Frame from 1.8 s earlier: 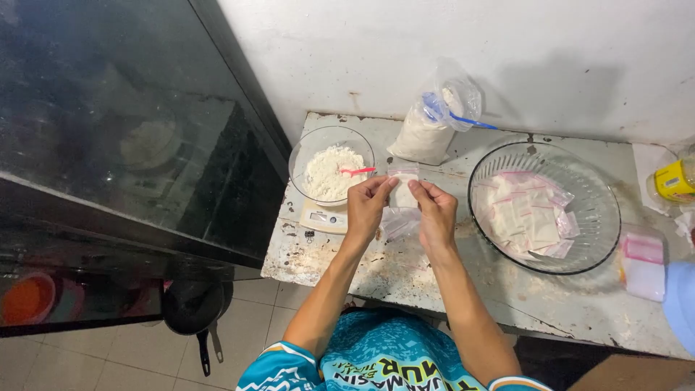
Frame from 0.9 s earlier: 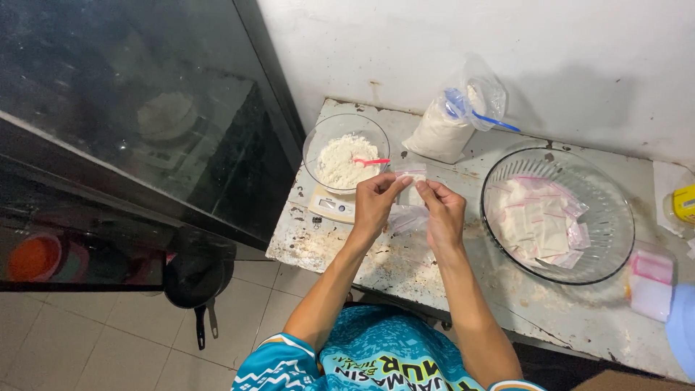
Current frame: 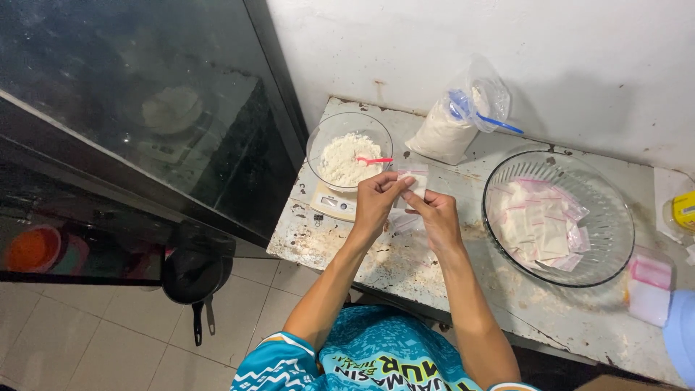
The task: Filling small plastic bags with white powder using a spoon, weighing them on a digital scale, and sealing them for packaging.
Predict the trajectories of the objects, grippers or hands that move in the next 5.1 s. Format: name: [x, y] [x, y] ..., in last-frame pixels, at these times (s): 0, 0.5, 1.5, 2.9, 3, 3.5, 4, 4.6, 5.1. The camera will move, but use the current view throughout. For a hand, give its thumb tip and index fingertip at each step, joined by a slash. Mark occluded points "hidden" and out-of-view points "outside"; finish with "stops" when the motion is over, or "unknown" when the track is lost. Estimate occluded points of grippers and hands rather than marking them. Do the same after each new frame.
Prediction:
small zip plastic bag: [413, 185] [412, 185] [472, 197] hidden hidden hidden hidden hidden hidden
small zip plastic bag: hidden hidden hidden hidden hidden [418, 205] [421, 200] [434, 192] [432, 188]
left hand: [411, 181]/[408, 177] [409, 178]/[406, 176] [470, 187]/[469, 185] [420, 194]/[426, 187] [418, 197]/[424, 189] [410, 213]/[414, 198] [416, 213]/[416, 190] [427, 184]/[432, 182] [427, 176]/[425, 171]
right hand: [400, 192]/[401, 192] [399, 201]/[402, 207] [475, 196]/[471, 211] [569, 207]/[572, 205] [541, 209]/[541, 204] [431, 213]/[430, 203] [427, 210]/[428, 207] [447, 189]/[446, 184] [445, 189]/[446, 190]

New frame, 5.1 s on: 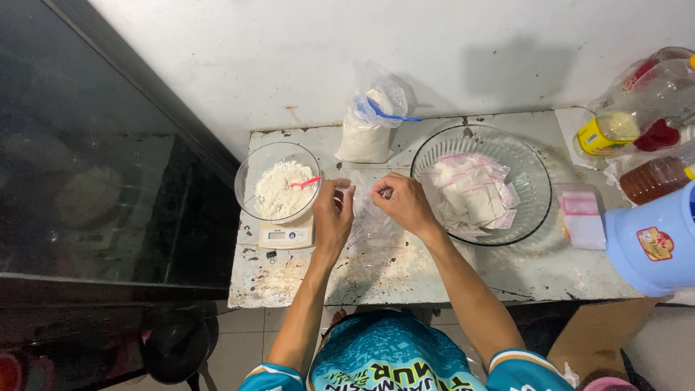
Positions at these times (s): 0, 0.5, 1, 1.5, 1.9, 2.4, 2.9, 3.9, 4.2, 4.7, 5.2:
small zip plastic bag: [361, 198] [365, 197] [363, 196] [364, 194] [364, 197] [367, 204] [369, 208] [370, 189] [368, 186] [358, 191] [293, 179]
left hand: [352, 188]/[349, 184] [363, 186]/[363, 188] [359, 185]/[362, 185] [361, 186]/[362, 182] [361, 191]/[362, 183] [363, 194]/[366, 192] [366, 199]/[369, 200] [373, 195]/[367, 170] [374, 195]/[364, 172] [364, 197]/[356, 177] [310, 180]/[284, 163]
right hand: [373, 194]/[374, 195] [371, 192]/[372, 191] [368, 191]/[368, 189] [369, 190]/[369, 190] [368, 192]/[369, 192] [371, 198]/[373, 198] [377, 198]/[377, 199] [375, 191]/[375, 186] [371, 190]/[368, 185] [358, 191]/[357, 188] [333, 178]/[331, 168]

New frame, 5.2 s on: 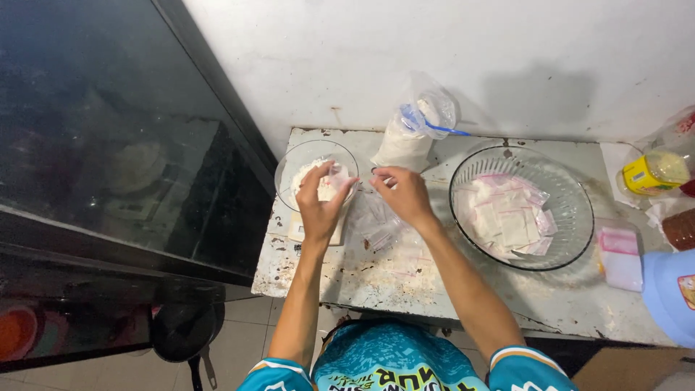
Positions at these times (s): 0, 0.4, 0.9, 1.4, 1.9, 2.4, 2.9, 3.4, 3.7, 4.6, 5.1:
small zip plastic bag: [340, 177] [312, 173] [303, 174] [313, 175] [327, 180] [319, 180] [304, 177] [303, 177] [305, 176] [324, 181] [324, 183]
small red plastic spoon: [341, 183] [339, 183] [340, 184] [347, 168] [349, 160] [333, 165] [339, 189] [326, 200] [337, 182] [350, 162] [328, 173]
left hand: [356, 180]/[334, 160] [328, 173]/[304, 157] [318, 174]/[293, 158] [327, 177]/[304, 159] [343, 181]/[322, 161] [335, 181]/[313, 163] [319, 177]/[298, 162] [318, 176]/[297, 163] [321, 177]/[299, 162] [338, 185]/[318, 165] [338, 184]/[321, 166]
right hand: [375, 182]/[373, 172] [348, 187]/[347, 187] [354, 187]/[355, 188] [360, 171]/[356, 169] [365, 156]/[360, 153] [350, 161]/[348, 165] [345, 185]/[349, 188] [339, 190]/[338, 198] [347, 179]/[345, 179] [366, 156]/[361, 153] [348, 166]/[346, 177]

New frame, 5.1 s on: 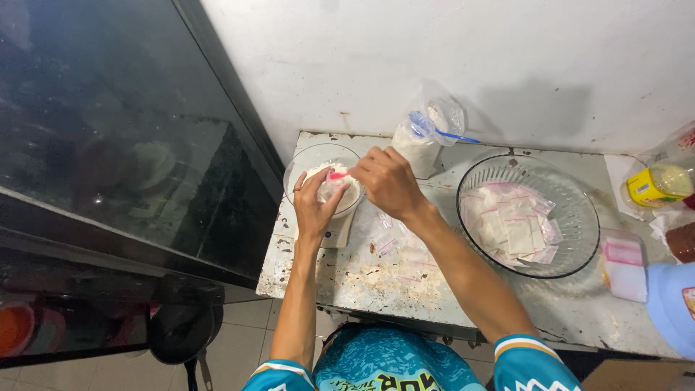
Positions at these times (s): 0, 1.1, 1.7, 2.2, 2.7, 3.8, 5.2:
small zip plastic bag: [335, 185] [367, 171] [425, 176] [465, 187] [478, 198] [489, 210] [469, 189]
small red plastic spoon: [340, 175] hidden [363, 184] stops
left hand: [348, 186]/[332, 168] [379, 174]/[362, 154] [436, 180]/[428, 159] [453, 185]/[457, 179] [462, 185]/[468, 181] [484, 200]/[483, 196] [428, 180]/[465, 208]
right hand: [359, 168]/[357, 179] [379, 173]/[377, 163] [438, 179]/[435, 178] [482, 178]/[478, 181] [493, 189]/[493, 192] [502, 207]/[502, 205] [489, 175]/[487, 180]

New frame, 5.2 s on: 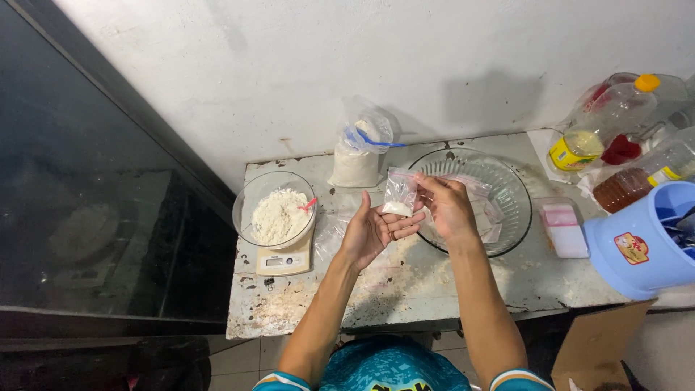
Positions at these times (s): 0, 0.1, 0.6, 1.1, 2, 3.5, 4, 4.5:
small zip plastic bag: [400, 192] [400, 193] [393, 201] [371, 187] [379, 191] stops
left hand: [365, 190]/[404, 209] [359, 190]/[405, 207] [353, 180]/[411, 190] [360, 179]/[383, 168] [397, 207]/[400, 183] [392, 196]/[392, 191] [405, 207]/[400, 195] [389, 199]/[385, 194]
right hand: [414, 175]/[414, 180] [412, 176]/[413, 181] [406, 185]/[404, 187] [389, 205]/[388, 208] [392, 203]/[386, 206] [399, 204]/[393, 210] [401, 204]/[394, 211] [399, 207]/[392, 216]

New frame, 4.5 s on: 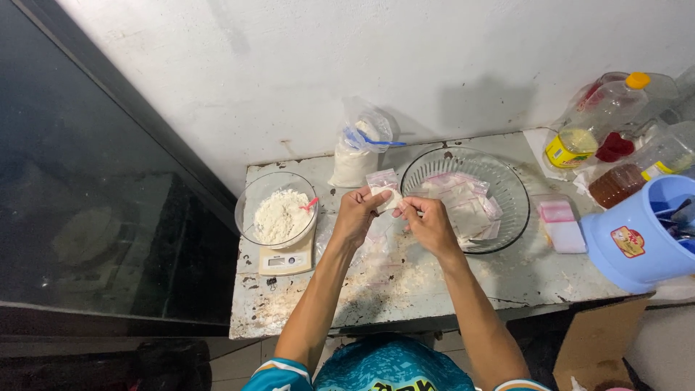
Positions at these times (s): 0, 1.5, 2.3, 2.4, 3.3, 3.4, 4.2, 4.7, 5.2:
left hand: [390, 196]/[386, 192] [411, 205]/[405, 199] [412, 186]/[399, 188] [412, 186]/[402, 185] [407, 178]/[396, 182] [407, 177]/[396, 180] [399, 189]/[398, 182] [394, 186]/[393, 179] [394, 186]/[390, 179]

